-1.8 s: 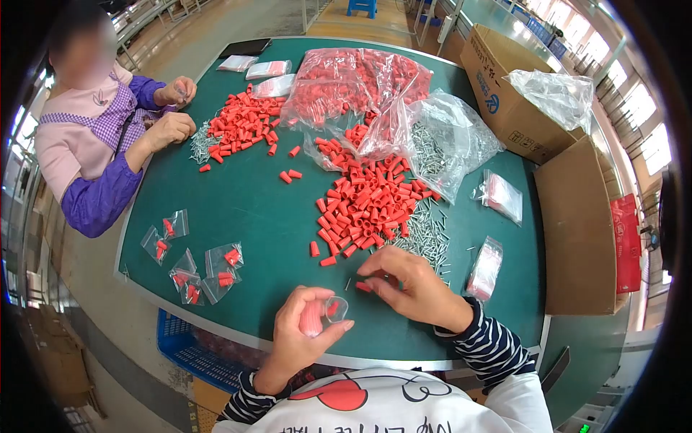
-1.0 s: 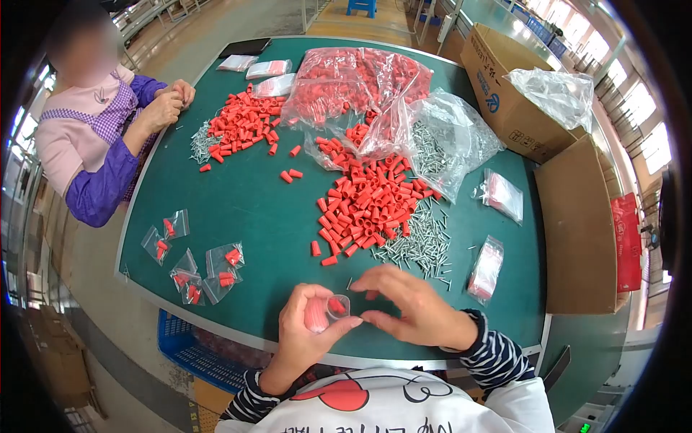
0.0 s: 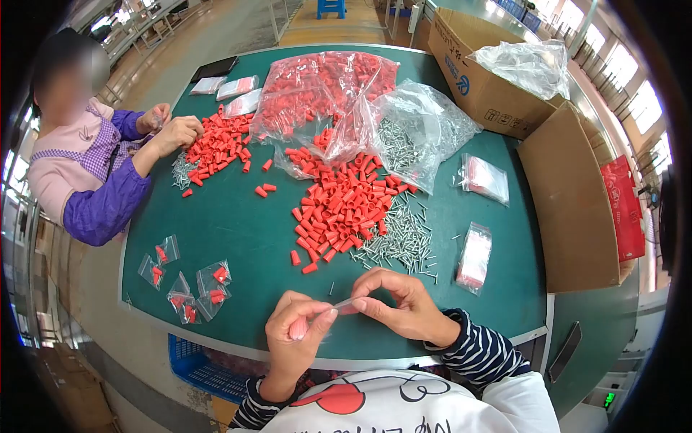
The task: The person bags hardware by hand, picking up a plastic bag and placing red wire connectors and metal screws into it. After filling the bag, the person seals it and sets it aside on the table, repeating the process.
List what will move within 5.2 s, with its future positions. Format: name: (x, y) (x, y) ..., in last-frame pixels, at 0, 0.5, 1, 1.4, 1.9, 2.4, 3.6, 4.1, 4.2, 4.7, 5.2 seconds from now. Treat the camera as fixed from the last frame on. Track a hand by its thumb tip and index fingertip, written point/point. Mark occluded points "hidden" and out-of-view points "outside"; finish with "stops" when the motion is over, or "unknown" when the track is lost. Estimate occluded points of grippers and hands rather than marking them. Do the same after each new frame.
small clear zip bag: (345, 307) (328, 317) (211, 296) (228, 300) stops
small clear zip bag: hidden hidden hidden hidden (355, 314) (363, 307) (353, 295) (348, 298) (356, 301) (356, 313) (352, 308)
stack of empty zip bags: (301, 328) (294, 337) (182, 320) (286, 321) (351, 316) (326, 309) (309, 310) (322, 326) (316, 328) (326, 324) (326, 316)
left hand: (335, 314)/(327, 308) (323, 322)/(319, 316) (193, 302)/(178, 289) (254, 297)/(270, 273) (325, 287)/(336, 273) (356, 297)/(358, 284) (336, 298)/(333, 296) (347, 313)/(342, 311) (351, 318)/(345, 307) (362, 326)/(357, 296) (359, 322)/(353, 295)
right hand: (357, 305)/(355, 303) (335, 318)/(334, 313) (306, 261)/(296, 235) (337, 270)/(335, 252) (358, 302)/(353, 295) (366, 296)/(359, 293) (364, 309)/(367, 301) (371, 318)/(359, 305) (372, 325)/(359, 312) (388, 319)/(379, 304) (385, 258)/(386, 247)

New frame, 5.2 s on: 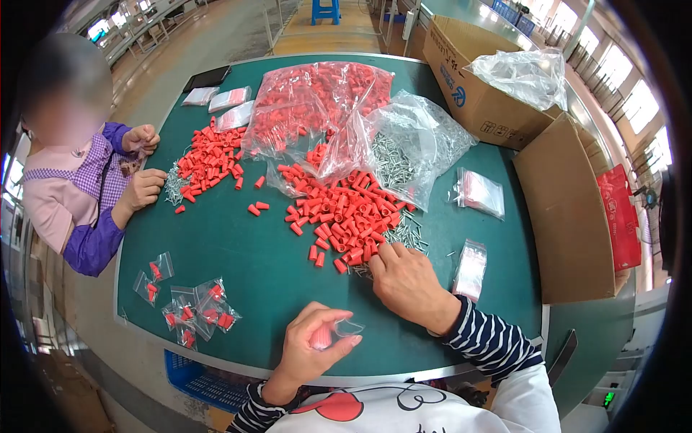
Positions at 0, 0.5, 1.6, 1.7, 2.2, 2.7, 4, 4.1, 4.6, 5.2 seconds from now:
small clear zip bag: (347, 328) (346, 324) (340, 330) (338, 332) (320, 328) (332, 323) stops
stack of empty zip bags: (321, 337) (319, 336) (311, 342) (309, 344) (290, 335) (305, 335) (309, 332) (306, 330) (298, 337) (297, 339)
pinch of metal screws: hidden (375, 291) (372, 308) (377, 304) (361, 307) hidden hidden hidden hidden hidden
red wire connectors: hidden hidden hidden hidden hidden (347, 261) (331, 318) (329, 319) hidden hidden
left hand: (354, 341)/(348, 316) (354, 337)/(345, 310) (349, 344)/(339, 313) (348, 346)/(337, 315) (326, 346)/(318, 311) (339, 337)/(328, 308) (344, 329)/(327, 303) (343, 328)/(322, 306) (328, 324)/(321, 318) (330, 322)/(322, 319)
right hand: (380, 278)/(380, 267) (377, 299)/(378, 292) (373, 317)/(369, 310) (378, 312)/(376, 304) (363, 318)/(361, 310) (360, 272)/(350, 257) (356, 322)/(338, 298) (353, 329)/(337, 308) (348, 318)/(347, 312) (346, 317)/(347, 314)

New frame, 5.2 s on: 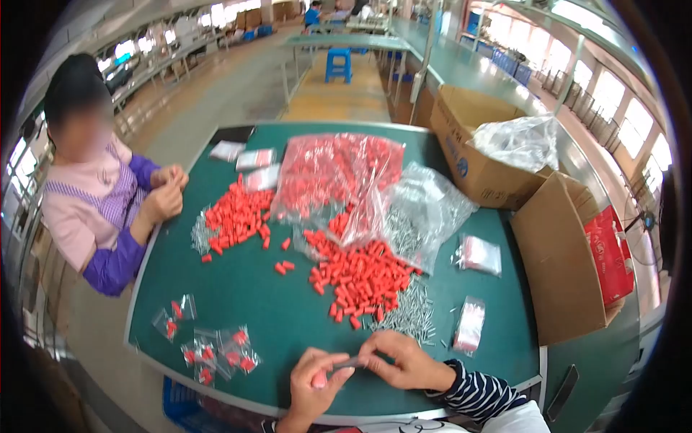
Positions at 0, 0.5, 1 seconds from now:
small clear zip bag: (351, 363) (329, 331) (265, 312)
stack of empty zip bags: (319, 380) (297, 381) (332, 375)
red wire connectors: hidden (338, 333) (259, 308)
left hand: (349, 366)/(342, 364) (310, 361)/(308, 362) (329, 360)/(332, 348)
right hand: (364, 362)/(365, 359) (344, 332)/(345, 327) (337, 379)/(350, 370)

